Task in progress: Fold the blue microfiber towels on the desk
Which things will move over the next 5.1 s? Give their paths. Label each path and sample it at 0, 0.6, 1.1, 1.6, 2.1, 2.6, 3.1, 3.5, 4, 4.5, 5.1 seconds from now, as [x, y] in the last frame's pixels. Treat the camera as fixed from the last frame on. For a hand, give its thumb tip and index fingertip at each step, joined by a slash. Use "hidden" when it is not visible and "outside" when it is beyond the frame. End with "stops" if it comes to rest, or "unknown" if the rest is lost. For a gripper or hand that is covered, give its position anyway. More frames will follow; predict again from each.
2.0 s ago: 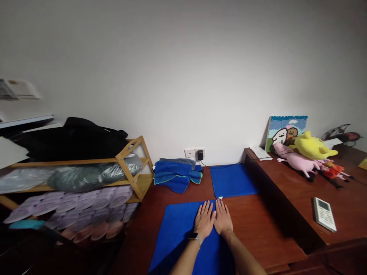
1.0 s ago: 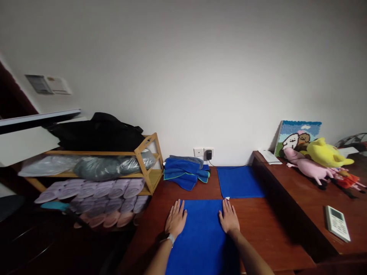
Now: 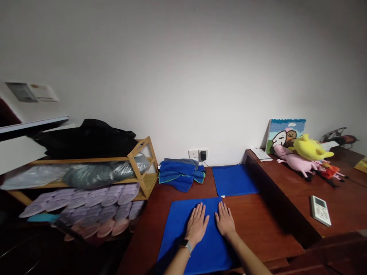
left hand: [207, 218]/[205, 205] [209, 221]/[206, 208] [184, 226]/[180, 213] [184, 225]/[180, 213] [217, 226]/[214, 212] [187, 235]/[182, 221] [183, 235]/[177, 222] [181, 234]/[176, 222] [220, 237]/[217, 222] [193, 242]/[189, 226] [179, 246]/[174, 231]
right hand: [216, 214]/[219, 204] [217, 215]/[220, 205] [217, 215]/[220, 205] [217, 224]/[221, 213] [218, 224]/[220, 213] [218, 224]/[221, 213] [218, 233]/[222, 220] [220, 236]/[223, 222] [221, 237]/[221, 222] [221, 236]/[223, 222] [222, 240]/[224, 225]

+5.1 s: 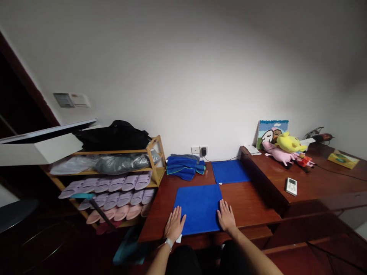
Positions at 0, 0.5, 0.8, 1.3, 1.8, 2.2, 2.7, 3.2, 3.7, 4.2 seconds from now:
left hand: [185, 216]/[181, 207] [203, 216]/[201, 206] [221, 216]/[220, 205] [195, 222]/[192, 209] [183, 225]/[180, 211] [184, 224]/[181, 211] [183, 224]/[181, 211] [183, 224]/[181, 211] [212, 213]/[211, 200] [198, 210]/[195, 201]
right hand: [218, 211]/[220, 202] [218, 217]/[220, 207] [219, 218]/[219, 207] [219, 218]/[220, 207] [219, 218]/[220, 208] [219, 218]/[220, 208] [218, 212]/[220, 203] stops

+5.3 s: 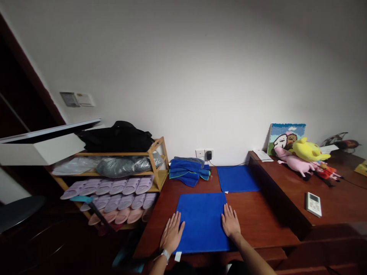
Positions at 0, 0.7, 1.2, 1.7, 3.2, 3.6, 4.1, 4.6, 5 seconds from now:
left hand: [183, 223]/[180, 212] [197, 215]/[196, 204] [207, 215]/[205, 204] [174, 217]/[172, 209] [211, 210]/[207, 200] [179, 216]/[176, 206] [178, 215]/[177, 207] [177, 215]/[177, 208] [186, 204]/[188, 200]
right hand: [222, 213]/[224, 204] [222, 213]/[224, 203] [223, 213]/[225, 204] [222, 213]/[225, 205] [220, 205]/[223, 197] [220, 205]/[223, 197] [219, 200]/[222, 193] stops

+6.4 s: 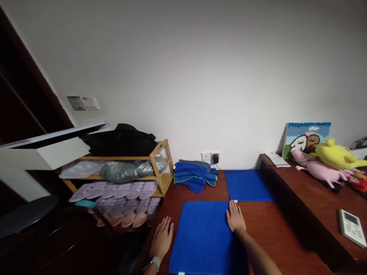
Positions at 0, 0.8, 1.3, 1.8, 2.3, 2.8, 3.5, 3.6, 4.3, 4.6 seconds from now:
left hand: [173, 224]/[172, 216] [172, 223]/[172, 216] [172, 223]/[171, 216] [171, 219]/[171, 215] [228, 220]/[226, 208] [179, 228]/[175, 216] [180, 229]/[179, 219] [180, 228]/[179, 219] [195, 222]/[195, 213] [228, 238]/[227, 223]
right hand: [227, 209]/[230, 200] [229, 218]/[232, 208] [229, 218]/[232, 208] [229, 217]/[232, 207] [230, 218]/[231, 207] [229, 218]/[232, 208] [231, 231]/[235, 219] [231, 234]/[235, 221] stops

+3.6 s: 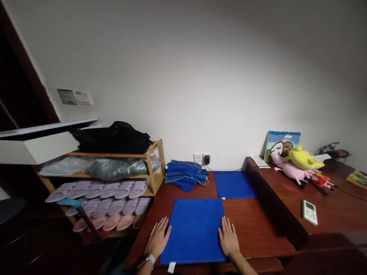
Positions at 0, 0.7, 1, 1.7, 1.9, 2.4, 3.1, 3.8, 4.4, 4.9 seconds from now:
left hand: [171, 226]/[170, 218] [186, 220]/[186, 212] [216, 233]/[215, 220] [165, 235]/[163, 224] stops

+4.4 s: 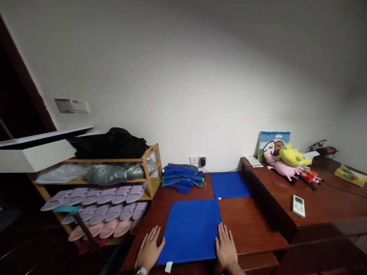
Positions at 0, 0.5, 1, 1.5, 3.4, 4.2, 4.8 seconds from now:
left hand: [163, 238]/[160, 227] [163, 238]/[160, 226] [162, 237]/[159, 226] [208, 233]/[209, 222] [171, 240]/[171, 226] stops
right hand: [216, 238]/[218, 226] [216, 238]/[218, 225] [216, 237]/[218, 225] [216, 236]/[216, 224] [217, 234]/[217, 222] [216, 237]/[219, 225] [216, 218]/[217, 209]

